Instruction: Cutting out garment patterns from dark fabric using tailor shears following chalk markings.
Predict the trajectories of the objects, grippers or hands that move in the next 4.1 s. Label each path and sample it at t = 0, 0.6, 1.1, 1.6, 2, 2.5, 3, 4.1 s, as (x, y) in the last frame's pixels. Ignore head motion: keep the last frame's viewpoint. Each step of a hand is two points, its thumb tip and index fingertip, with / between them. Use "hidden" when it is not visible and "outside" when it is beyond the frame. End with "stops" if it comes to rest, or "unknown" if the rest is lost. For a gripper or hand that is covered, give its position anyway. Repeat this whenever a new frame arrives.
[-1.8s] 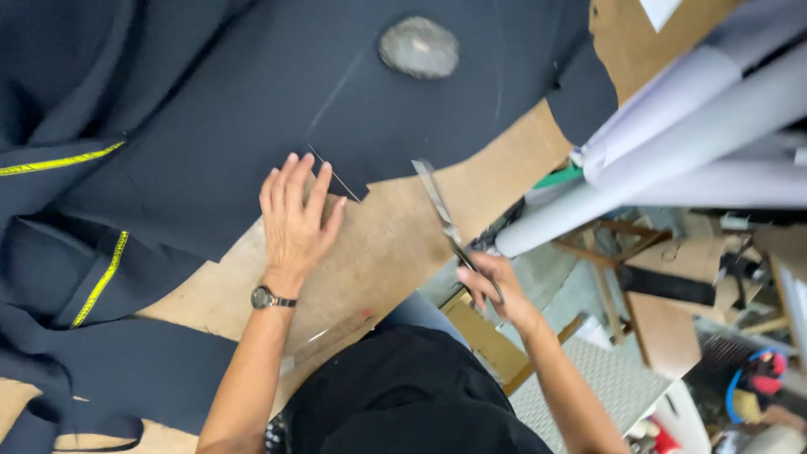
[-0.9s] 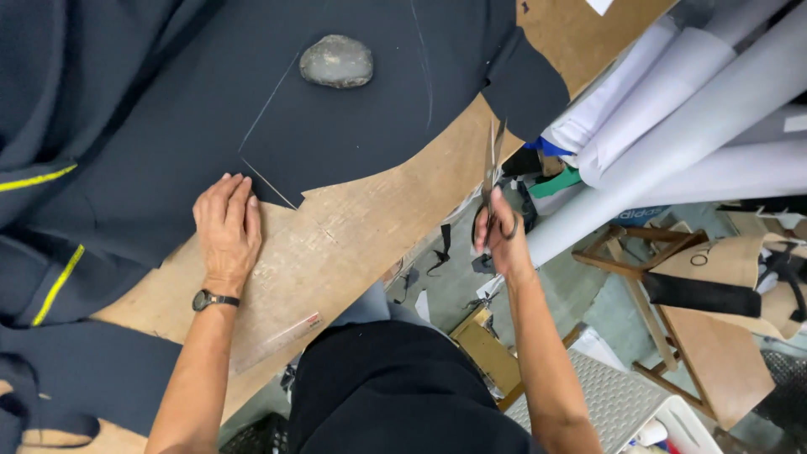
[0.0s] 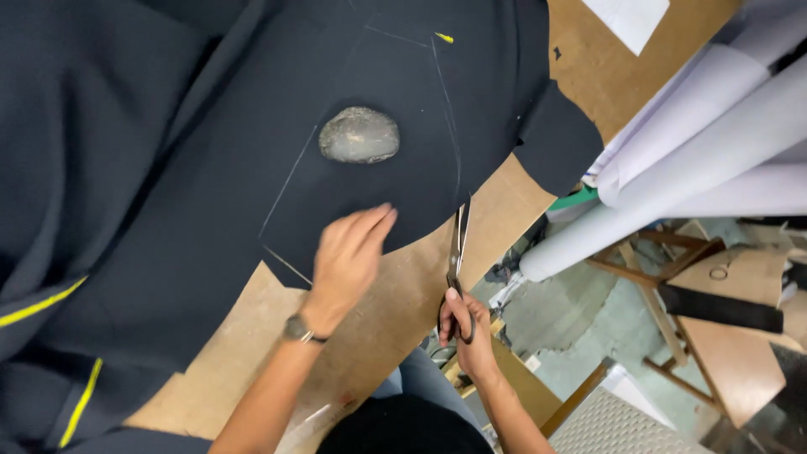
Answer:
metal tailor shears: (455, 272) (438, 279) (439, 279) (433, 275) (432, 270) (436, 271) (441, 262) (450, 257)
left hand: (380, 231)/(394, 214) (433, 184)/(446, 175) stops
right hand: (450, 290)/(443, 318) (431, 306)/(423, 334) (436, 310)/(426, 336) (414, 298)/(409, 324) (413, 294)/(409, 321) (420, 295)/(416, 326) (423, 287)/(425, 317) (436, 283)/(438, 310)

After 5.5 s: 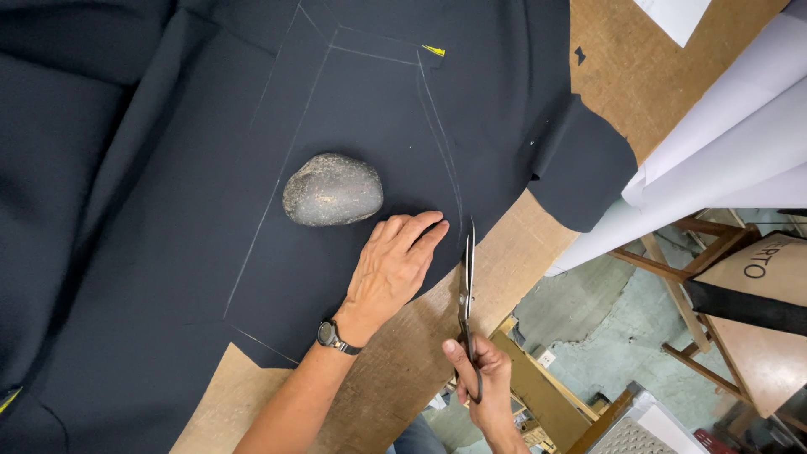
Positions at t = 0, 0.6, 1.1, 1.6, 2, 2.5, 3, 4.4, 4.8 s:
metal tailor shears: (465, 306) (471, 300) (477, 300) (479, 302) (482, 307) (477, 298) (474, 293) (479, 287) (485, 284)
left hand: (428, 240)/(444, 226) (429, 239)/(444, 226) (429, 240)/(443, 226) (420, 237)/(441, 224) (421, 221)/(442, 202) stops
right hand: (447, 343)/(472, 374) (459, 338)/(472, 369) (461, 337)/(485, 367) (475, 337)/(486, 378) (478, 344)/(490, 374) (466, 333)/(484, 361) (465, 328)/(477, 355) (470, 324)/(488, 348) (482, 321)/(499, 344)

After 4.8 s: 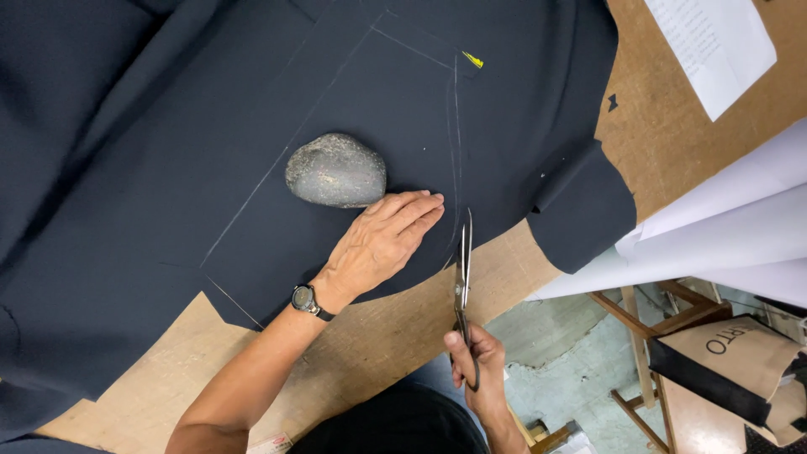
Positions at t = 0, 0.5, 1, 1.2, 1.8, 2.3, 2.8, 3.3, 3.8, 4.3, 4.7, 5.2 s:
metal tailor shears: (460, 298) (462, 286) (468, 283) (470, 275) (473, 271) (473, 259) (475, 250) (472, 236) (473, 237) (473, 225) (471, 225) (470, 210)
left hand: (420, 223)/(442, 208) (418, 222)/(442, 207) (419, 221)/(442, 207) (415, 222)/(443, 208) (429, 228)/(447, 211) (411, 115)/(432, 99) (403, 120)/(426, 107) (401, 125)/(432, 99) (405, 135)/(432, 98) (405, 135)/(432, 99) (405, 135)/(431, 99) (402, 135)/(429, 88)
right hand: (448, 332)/(458, 358) (448, 321)/(460, 346) (456, 320)/(470, 346) (455, 312)/(472, 337) (464, 307)/(481, 334) (460, 296)/(483, 320) (469, 288)/(481, 316) (463, 272)/(477, 302) (461, 278)/(488, 304) (463, 263)/(482, 292) (455, 268)/(488, 291) (459, 248)/(480, 277)

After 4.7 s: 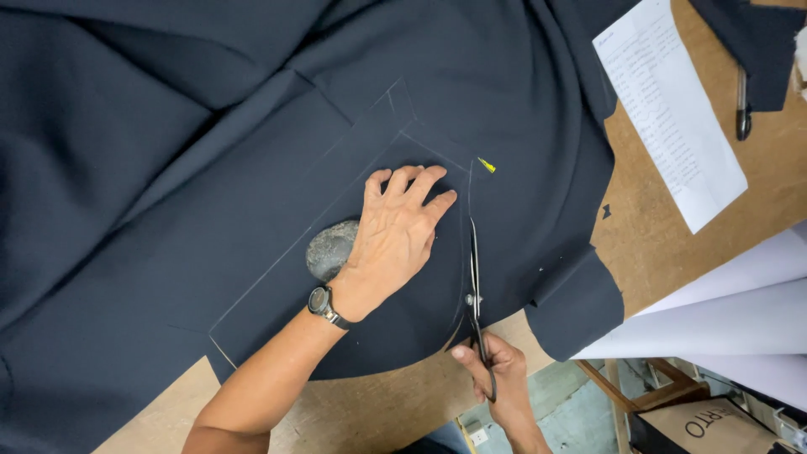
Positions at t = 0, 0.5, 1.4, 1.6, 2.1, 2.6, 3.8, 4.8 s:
metal tailor shears: (473, 304) (473, 291) (472, 287) (470, 282) (465, 281) (462, 281) (446, 272) (433, 257)
large dark navy fabric: (270, 208) (270, 208) (270, 208) (270, 208) (270, 208) (277, 194) (278, 187) (278, 180)
left hand: (422, 222)/(450, 196) (419, 222)/(449, 186) (418, 219)/(448, 185) (419, 220)/(448, 185) (420, 222)/(447, 187) (443, 179)/(470, 172) (456, 161)/(470, 169) (454, 164)/(471, 169)
right hand: (455, 345)/(485, 372) (460, 327)/(478, 358) (462, 324)/(476, 359) (459, 318)/(475, 352) (444, 318)/(470, 350) (441, 318)/(467, 350) (421, 306)/(435, 340) (412, 289)/(405, 329)

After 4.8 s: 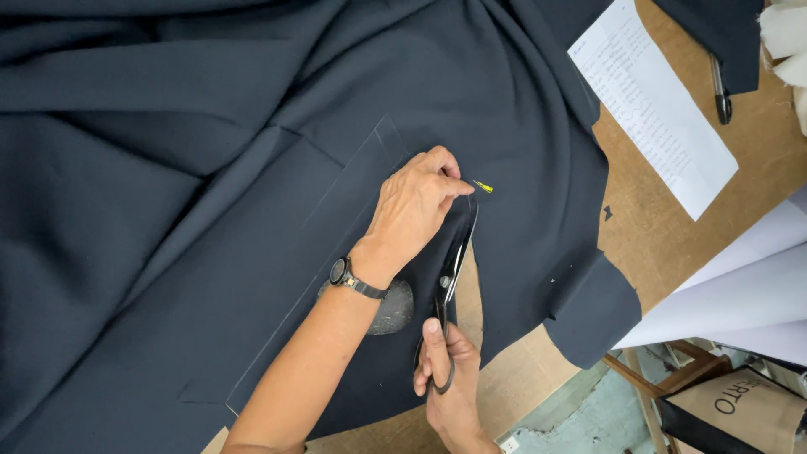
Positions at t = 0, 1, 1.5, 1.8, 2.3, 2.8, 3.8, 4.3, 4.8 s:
metal tailor shears: (446, 285) (440, 282) (439, 280) (440, 280) (439, 278) (434, 277) (438, 326) (454, 284) (450, 283)
large dark navy fabric: (280, 233) (283, 227) (283, 227) (283, 224) (285, 224) (286, 221) stops
right hand: (431, 321)/(430, 364) (428, 316)/(418, 359) (425, 314)/(415, 356) (432, 316)/(413, 353) (417, 314)/(411, 348) (413, 317)/(405, 344) (461, 371)/(424, 405) (448, 315)/(421, 352) (431, 318)/(424, 354)

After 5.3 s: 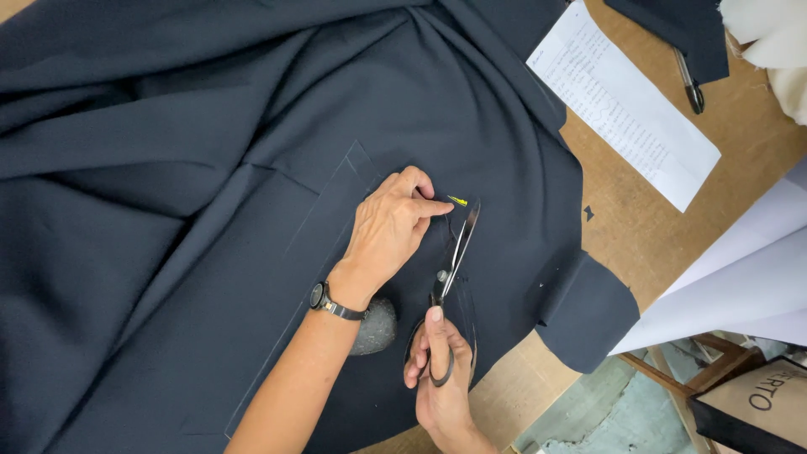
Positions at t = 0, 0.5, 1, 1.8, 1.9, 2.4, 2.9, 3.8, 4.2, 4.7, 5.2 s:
metal tailor shears: (443, 279) (444, 282) (443, 291) (525, 256) (531, 259) (536, 227) (544, 215) (547, 205) (538, 209) stops
large dark navy fabric: (265, 250) (260, 257) (245, 271) (275, 313) (280, 321) (306, 271) stops
left hand: (428, 205)/(450, 208) (426, 206)/(450, 208) (427, 208)/(451, 212) (430, 193)/(447, 197) (416, 194)/(426, 179) (427, 186)/(380, 161) (450, 226)/(393, 210) (413, 247)/(408, 219) (419, 242)/(426, 213) (425, 236)/(428, 213) (436, 229)/(428, 213)
right hand: (436, 309)/(423, 348) (437, 308)/(428, 353) (430, 312)/(429, 361) (563, 258)/(569, 304) (569, 257)/(583, 302) (571, 223)/(598, 249) (590, 232)/(629, 228) (589, 225)/(621, 214) (578, 233)/(612, 213) (577, 241)/(614, 221) (578, 248)/(613, 221)

